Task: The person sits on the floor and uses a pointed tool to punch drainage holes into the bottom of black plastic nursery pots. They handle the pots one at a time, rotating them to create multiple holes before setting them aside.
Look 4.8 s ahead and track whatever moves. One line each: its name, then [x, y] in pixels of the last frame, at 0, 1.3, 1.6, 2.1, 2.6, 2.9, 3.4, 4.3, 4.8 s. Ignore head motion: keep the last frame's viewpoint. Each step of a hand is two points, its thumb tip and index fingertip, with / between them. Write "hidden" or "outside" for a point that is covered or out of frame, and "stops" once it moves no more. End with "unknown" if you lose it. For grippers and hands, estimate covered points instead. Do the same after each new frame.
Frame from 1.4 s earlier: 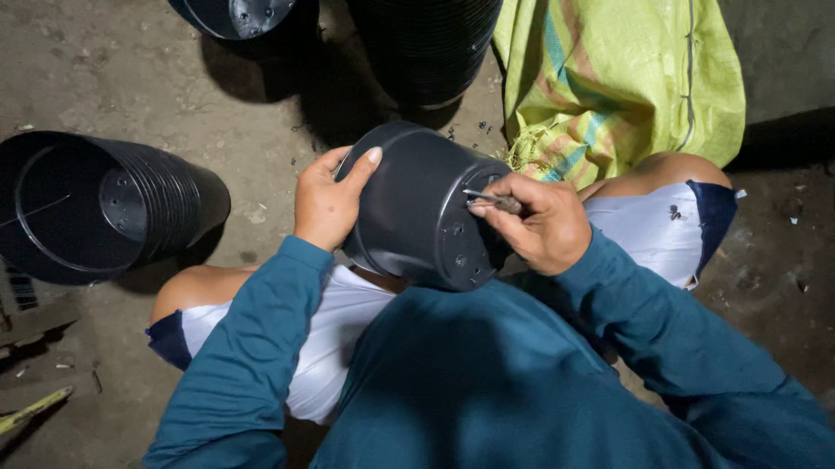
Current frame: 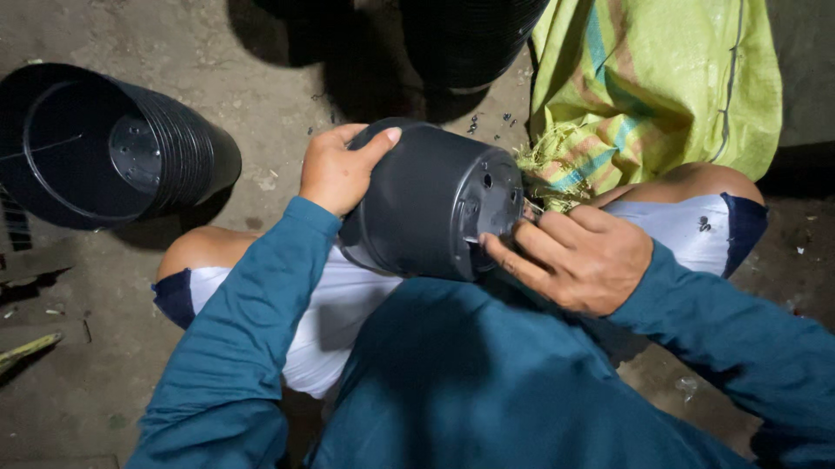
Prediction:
black plastic nursery pot: [428, 199] [432, 168] [424, 158] [422, 157] [421, 161] [416, 161] [425, 165] [354, 118] hidden
small pointed knife: [480, 242] [510, 247] [499, 233] [506, 219] [493, 231] [494, 224] [521, 208] [598, 177] [611, 138]
left hand: [394, 132]/[379, 134] [367, 133]/[356, 126] [365, 127]/[346, 119] [360, 129]/[344, 125] [364, 127]/[345, 121] [366, 130]/[348, 127] [362, 130]/[354, 128] [266, 98]/[269, 106] unknown
right hand: [534, 261]/[489, 230] [524, 250]/[503, 261] [517, 240]/[515, 236] [526, 223]/[521, 228] [514, 244]/[509, 233] [529, 253]/[502, 212] [497, 225]/[498, 221] [586, 188]/[593, 145] [601, 152]/[608, 124]

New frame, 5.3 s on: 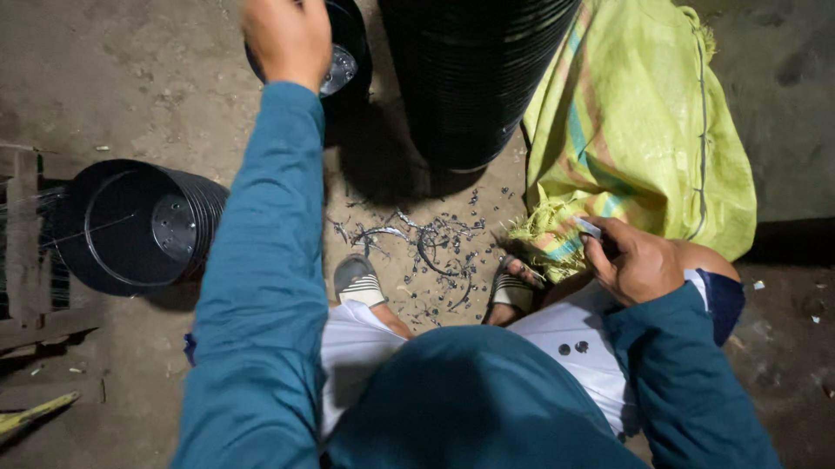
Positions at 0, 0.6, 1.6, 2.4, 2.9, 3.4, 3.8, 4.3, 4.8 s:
black plastic nursery pot: [326, 46] [293, 46] [408, 269] [414, 274] [424, 254] [429, 267] [427, 246] [426, 263] [427, 267]
small pointed knife: [591, 231] [581, 232] [508, 252] [496, 262] [497, 295] [506, 266] [501, 297] [531, 251] [508, 252]
right hand: [586, 241]/[592, 219] [578, 245]/[586, 226] [535, 270]/[516, 243] [511, 277]/[506, 259] [507, 291]/[488, 308] [513, 278]/[517, 269] [508, 293]/[495, 312] [542, 262]/[532, 260] [495, 258]/[494, 260]

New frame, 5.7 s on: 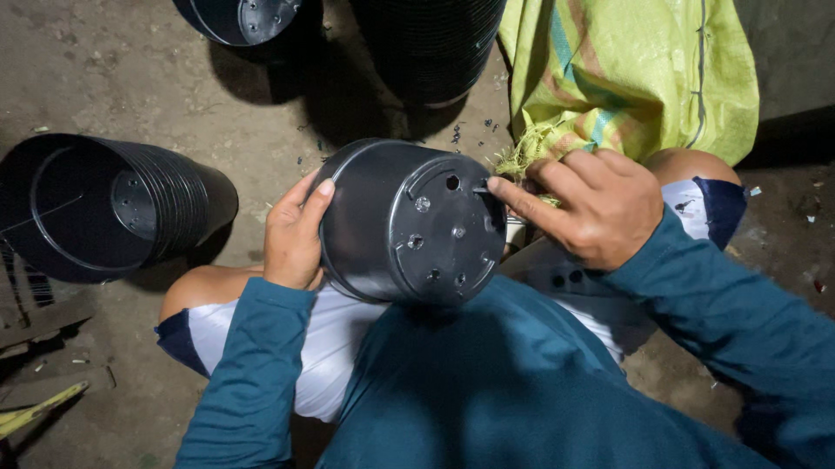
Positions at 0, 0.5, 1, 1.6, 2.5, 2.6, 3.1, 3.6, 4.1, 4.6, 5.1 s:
black plastic nursery pot: [407, 221] [414, 226] [418, 226] [412, 222] [409, 216] [410, 214] [404, 221] [402, 222] [403, 228] [405, 228] [390, 202]
small pointed knife: [485, 190] [501, 198] [513, 206] [512, 235] [540, 219] [528, 209] [581, 142] [447, 219] [419, 241] [462, 244] [480, 280]
left hand: [329, 187]/[337, 166] [348, 193]/[353, 172] [359, 193]/[355, 167] [346, 205]/[334, 175] [334, 206]/[323, 177] [335, 205]/[325, 175] [319, 196]/[326, 177] [322, 194]/[330, 175] [333, 195]/[335, 179] [343, 198]/[340, 175] [321, 209]/[297, 183]
right hand: [534, 209]/[489, 180] [547, 224]/[510, 187] [554, 232]/[537, 203] [513, 236]/[505, 260] [514, 227]/[518, 222] [504, 223]/[511, 215] [566, 149]/[568, 162] [496, 240]/[457, 207] [481, 249]/[426, 227] [495, 259]/[471, 233] [491, 267]/[474, 294]

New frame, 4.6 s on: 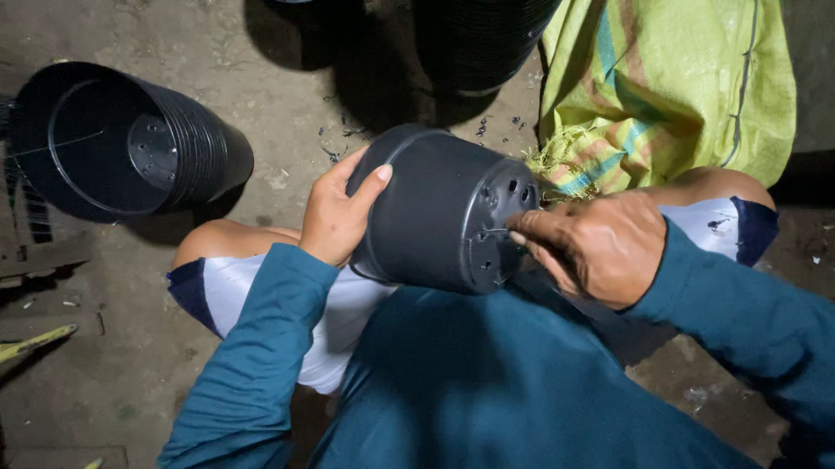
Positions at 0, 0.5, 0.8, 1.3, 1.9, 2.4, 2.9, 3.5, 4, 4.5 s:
black plastic nursery pot: [441, 208] [433, 180] [429, 178] [428, 203] [431, 201] [440, 202] [419, 176] [350, 119] hidden hidden
small pointed knife: [501, 231] [512, 269] [506, 240] [505, 240] [504, 249] [515, 243] [602, 152] [553, 165] [548, 167] [556, 157]
left hand: [386, 170]/[384, 147] [364, 176]/[342, 147] [368, 177]/[342, 145] [386, 180]/[368, 155] [379, 177]/[363, 154] [374, 176]/[366, 156] [321, 162]/[338, 149] [229, 136]/[239, 128] unknown
right hand: [533, 249]/[511, 221] [525, 257]/[504, 282] [518, 247]/[499, 257] [543, 275]/[515, 229] [518, 250]/[503, 272] [510, 258]/[509, 233] [579, 161]/[577, 176] [552, 183]/[552, 187] [540, 183]/[540, 188] [550, 170]/[550, 174]

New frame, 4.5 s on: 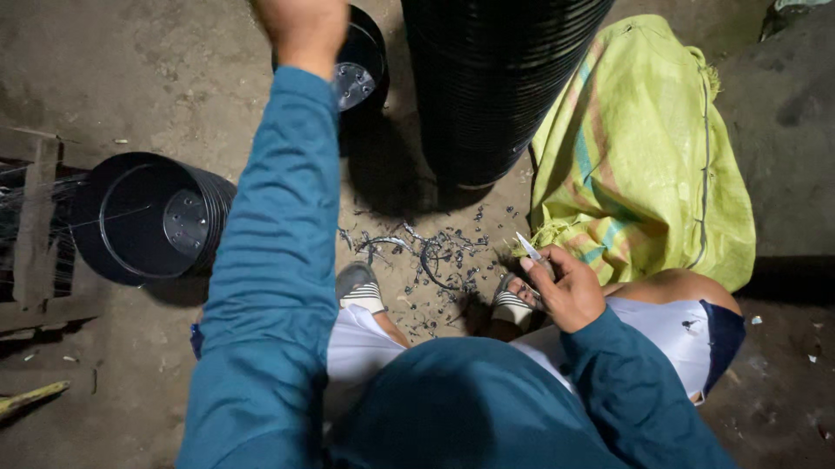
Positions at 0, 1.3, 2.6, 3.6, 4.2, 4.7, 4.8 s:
black plastic nursery pot: [342, 63] [284, 74] [399, 290] [403, 297] [402, 289] [405, 284] [406, 281]
small pointed knife: [532, 253] [515, 256] [463, 278] [470, 301] [458, 296] [458, 292] [457, 287]
right hand: [527, 264]/[528, 268] [511, 268]/[512, 268] [484, 298]/[473, 269] [473, 307]/[474, 305] [467, 306]/[466, 309] [463, 301]/[472, 303] [464, 298]/[474, 299]

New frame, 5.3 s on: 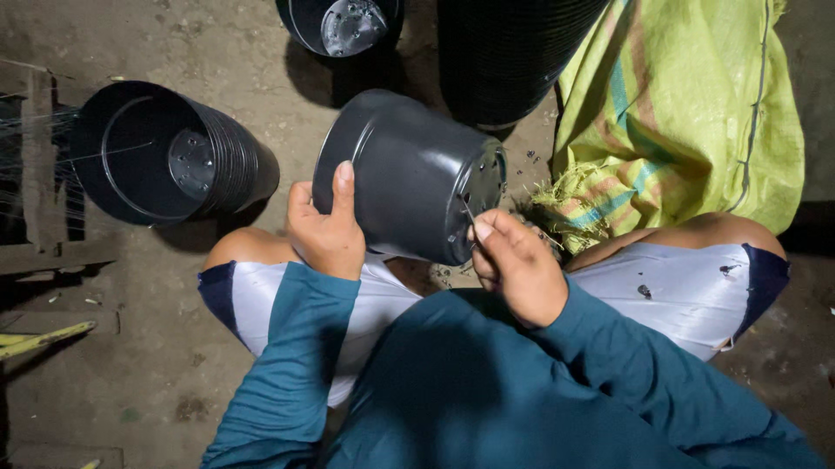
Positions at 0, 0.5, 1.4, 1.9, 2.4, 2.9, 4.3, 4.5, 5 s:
black plastic nursery pot: [410, 177] [413, 182] [434, 201] [440, 226] [440, 229] [435, 214] [424, 187] [421, 188] [402, 189]
small pointed knife: [471, 218] [494, 197] [473, 232] [466, 236] [494, 245] [492, 277] [531, 217] [525, 217] [512, 227]
left hand: [345, 170]/[340, 184] [346, 168]/[342, 190] [346, 168]/[349, 206] [380, 177]/[377, 207] [402, 186]/[388, 212] [374, 189]/[361, 209] [319, 186]/[348, 181] [320, 185]/[347, 189] [307, 185]/[323, 194]
right hand: [481, 230]/[475, 239] [473, 212]/[480, 200] [517, 260]/[489, 223] [517, 261]/[475, 226] [533, 271]/[513, 235] [502, 275]/[489, 297] [563, 234]/[554, 215] [555, 233]/[545, 207] [525, 238]/[517, 229]

